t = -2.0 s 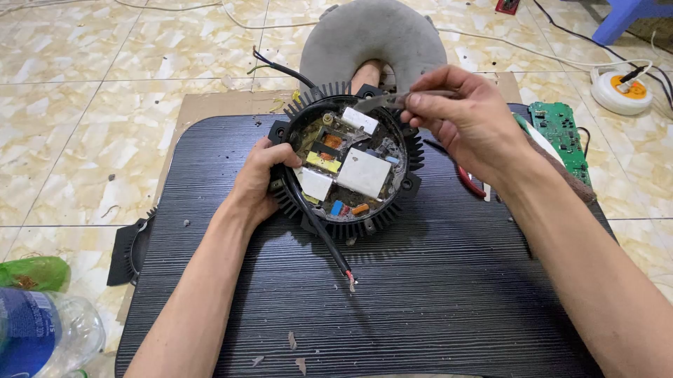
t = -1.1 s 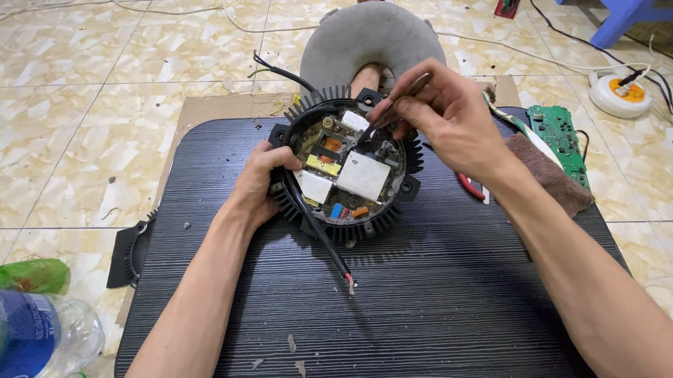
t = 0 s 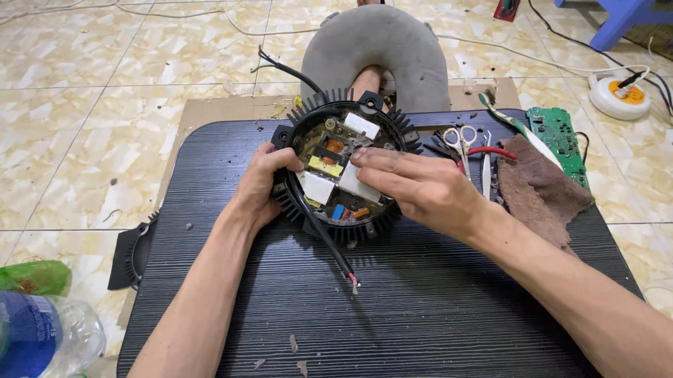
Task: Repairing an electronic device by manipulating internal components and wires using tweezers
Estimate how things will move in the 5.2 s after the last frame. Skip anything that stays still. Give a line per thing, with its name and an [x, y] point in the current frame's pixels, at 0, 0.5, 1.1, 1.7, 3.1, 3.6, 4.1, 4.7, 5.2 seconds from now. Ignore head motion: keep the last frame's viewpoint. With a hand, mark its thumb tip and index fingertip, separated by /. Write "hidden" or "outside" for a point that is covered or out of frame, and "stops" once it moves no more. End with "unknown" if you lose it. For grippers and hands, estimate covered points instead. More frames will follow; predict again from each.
wide metal tweezers: [368, 173] [381, 153] [395, 130] [379, 176] [376, 186] [375, 184] [374, 183] [404, 123] [393, 137]
right hand: [388, 181]/[356, 174] [391, 157]/[367, 154] [391, 134]/[376, 131] [386, 159]/[360, 168] [374, 194]/[360, 179] [374, 153]/[357, 151] [371, 180]/[354, 173] [406, 127]/[397, 119] [383, 137]/[373, 132]

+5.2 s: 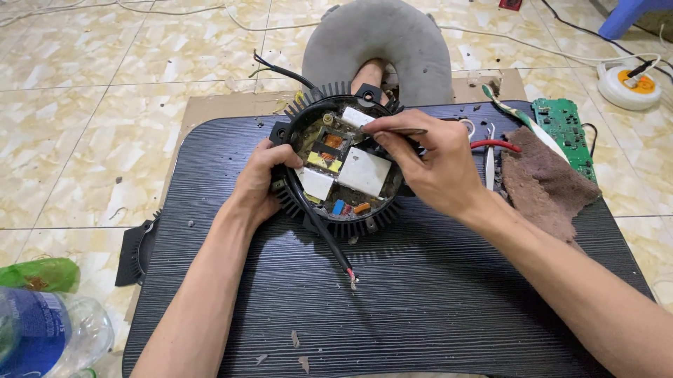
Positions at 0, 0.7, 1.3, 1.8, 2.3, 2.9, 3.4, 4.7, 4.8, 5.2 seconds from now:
wide metal tweezers: [389, 131] [392, 119] [384, 135] [377, 148] [391, 131] [387, 114] hidden hidden hidden [387, 142]
right hand: [379, 131]/[368, 126] [377, 123]/[369, 119] [359, 156]/[340, 151] [366, 141]/[354, 138] [374, 130]/[366, 125] [366, 122]/[354, 118] [354, 133]/[337, 135] [360, 143]/[340, 141] [354, 147]/[338, 145] [374, 139]/[360, 131]

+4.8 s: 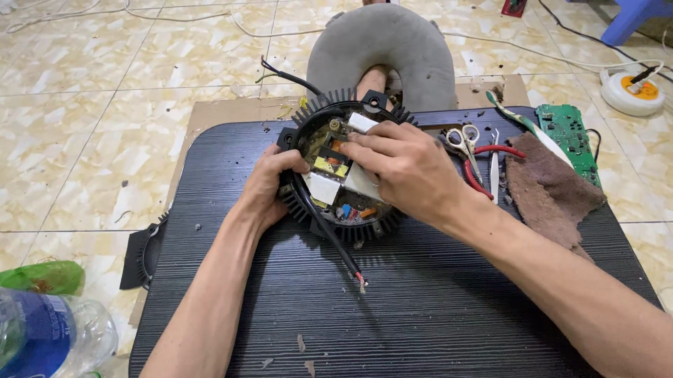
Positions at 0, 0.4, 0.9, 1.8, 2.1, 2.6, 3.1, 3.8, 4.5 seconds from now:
wide metal tweezers: hidden [391, 146] [397, 122] [392, 138] [388, 151] [397, 116] [380, 129] [394, 124] [410, 118]
right hand: [359, 151]/[342, 149] [378, 143]/[365, 136] [376, 131]/[377, 124] [376, 138]/[365, 136] [378, 139]/[362, 143] [379, 126]/[373, 121] [366, 134]/[356, 137] [361, 169]/[357, 156] [396, 118]/[380, 113]

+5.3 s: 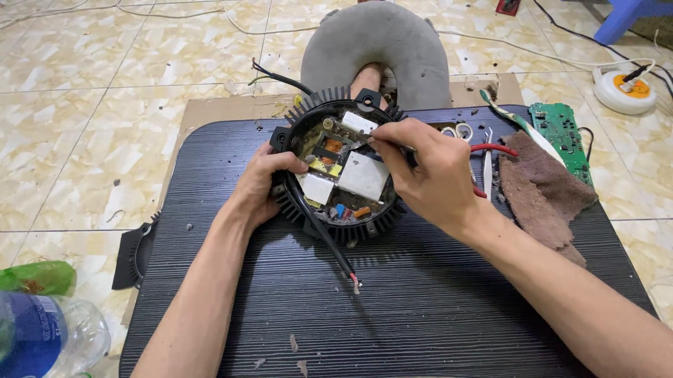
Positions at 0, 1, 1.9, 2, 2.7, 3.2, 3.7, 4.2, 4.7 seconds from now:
wide metal tweezers: [391, 145] [388, 143] [391, 104] [391, 105] [375, 98] [394, 100] [383, 120] [375, 129] [380, 139]
right hand: [380, 134]/[372, 135] [377, 134]/[364, 137] [375, 109]/[373, 106] [377, 108]/[375, 102] [361, 111]/[359, 108] [379, 107]/[379, 101] [364, 130]/[358, 125] [361, 133]/[349, 134] [366, 152]/[342, 148]

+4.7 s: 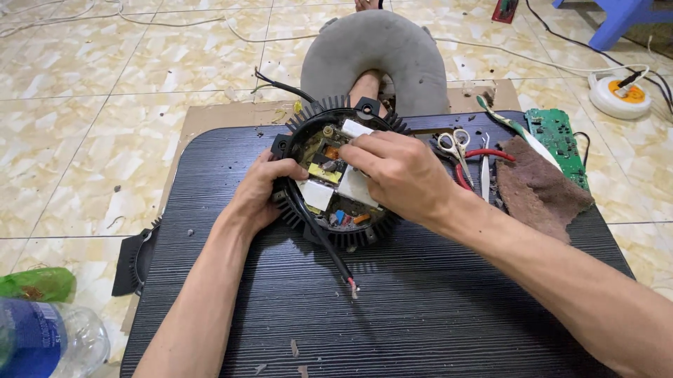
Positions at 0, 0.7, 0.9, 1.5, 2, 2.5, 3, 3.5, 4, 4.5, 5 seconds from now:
wide metal tweezers: [377, 143] [384, 156] [386, 160] [381, 151] [384, 121] [385, 124] [378, 117] [401, 120] [405, 128] [408, 131] [390, 150]
right hand: [364, 157]/[340, 153] [361, 177]/[343, 177] [371, 154]/[360, 151] [367, 146]/[360, 149] [367, 134]/[364, 129] [368, 133]/[362, 125] [359, 134]/[353, 131] [382, 135]/[377, 127] [394, 140]/[386, 134] [395, 144]/[386, 136] [376, 158]/[368, 155]

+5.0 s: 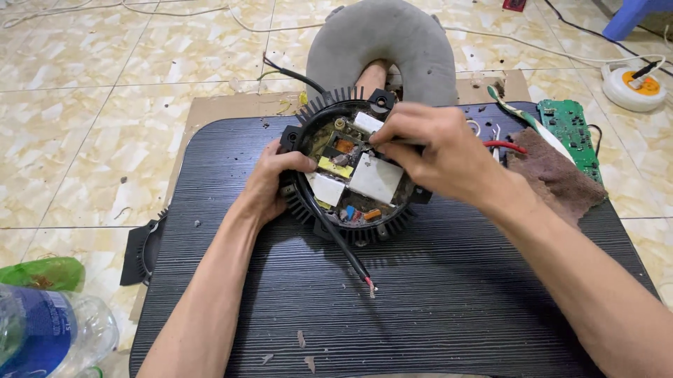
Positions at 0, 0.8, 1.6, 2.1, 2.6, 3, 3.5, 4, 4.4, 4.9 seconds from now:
wide metal tweezers: [397, 142] hidden [391, 155] [396, 106] [395, 107] [407, 125] [401, 139] [402, 148] [412, 120] [410, 120]
right hand: [382, 150]/[375, 146] [376, 155]/[360, 152] [382, 142]/[373, 151] [381, 123]/[376, 116] [383, 127]/[375, 119] [386, 142]/[380, 132] [387, 153]/[374, 147] [383, 140]/[373, 145] [393, 125]/[387, 118] [388, 126]/[385, 118]

